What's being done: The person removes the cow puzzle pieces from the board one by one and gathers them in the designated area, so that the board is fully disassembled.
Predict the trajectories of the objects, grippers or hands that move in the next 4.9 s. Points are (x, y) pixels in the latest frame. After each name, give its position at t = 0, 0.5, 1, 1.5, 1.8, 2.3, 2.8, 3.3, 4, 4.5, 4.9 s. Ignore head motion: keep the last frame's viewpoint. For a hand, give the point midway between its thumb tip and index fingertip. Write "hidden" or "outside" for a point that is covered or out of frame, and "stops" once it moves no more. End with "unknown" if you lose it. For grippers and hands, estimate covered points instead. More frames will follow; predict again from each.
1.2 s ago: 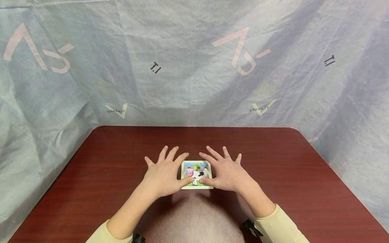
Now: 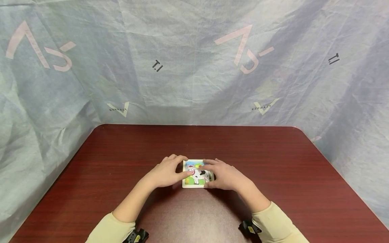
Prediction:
left hand: (192, 167) (188, 167) (187, 165) (188, 164) (189, 165) (189, 165) (189, 165) (189, 164) (188, 163) (188, 162) (185, 162)

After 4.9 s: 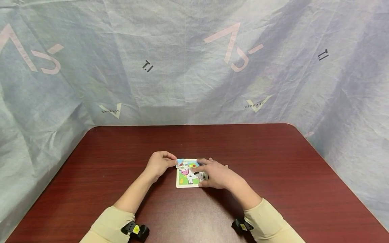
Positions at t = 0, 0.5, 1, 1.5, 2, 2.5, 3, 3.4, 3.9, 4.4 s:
blue corner puzzle piece with cow's head top: (180, 163) (174, 164) (167, 164) (158, 166) (145, 168) (137, 169) stops
left hand: (179, 161) (173, 162) (166, 163) (157, 164) (145, 166) (137, 167) (134, 167) (134, 167) (134, 167) (139, 163)

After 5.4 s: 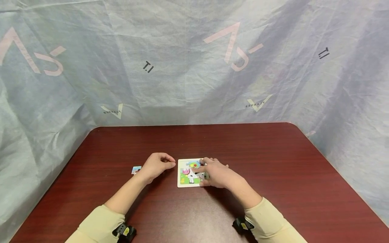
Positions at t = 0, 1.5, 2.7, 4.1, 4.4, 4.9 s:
blue and yellow puzzle piece with two tabs: (193, 164) (193, 164) (193, 164) (194, 164) (192, 163) (181, 163)
left hand: (176, 164) (190, 166) (190, 165) (189, 164) (187, 164) (177, 163)

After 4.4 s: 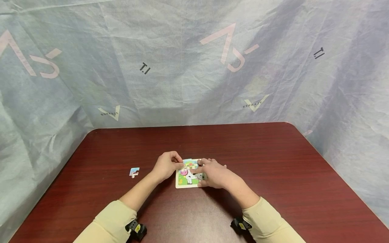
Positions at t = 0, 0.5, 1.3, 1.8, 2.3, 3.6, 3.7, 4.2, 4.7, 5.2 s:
blue and yellow puzzle piece with two tabs: (190, 164) (178, 163) (163, 164) (155, 165) (151, 167) hidden hidden (151, 168) stops
left hand: (184, 165) (175, 164) (159, 165) (152, 166) (148, 166) (166, 166) (170, 166) (186, 167) (194, 166) (195, 165)

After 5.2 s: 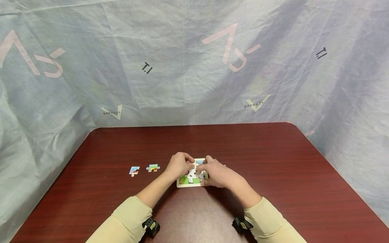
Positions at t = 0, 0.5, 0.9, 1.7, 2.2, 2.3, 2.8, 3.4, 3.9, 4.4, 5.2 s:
blue corner puzzle piece with one tab: (200, 163) (200, 163) (200, 163) (200, 162) (201, 162) (200, 162) (200, 162) (191, 161) (181, 162) (171, 164) (168, 166)
left hand: (196, 165) (197, 165) (198, 164) (199, 163) (200, 162) (200, 162) (199, 162) (190, 161) (180, 161) (170, 163) (166, 165)

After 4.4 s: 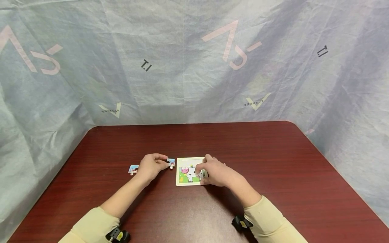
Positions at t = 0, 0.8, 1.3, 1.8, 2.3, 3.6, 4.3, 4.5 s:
left hand: (170, 162) (166, 164) (164, 164) (168, 165) (176, 168) (184, 171) stops

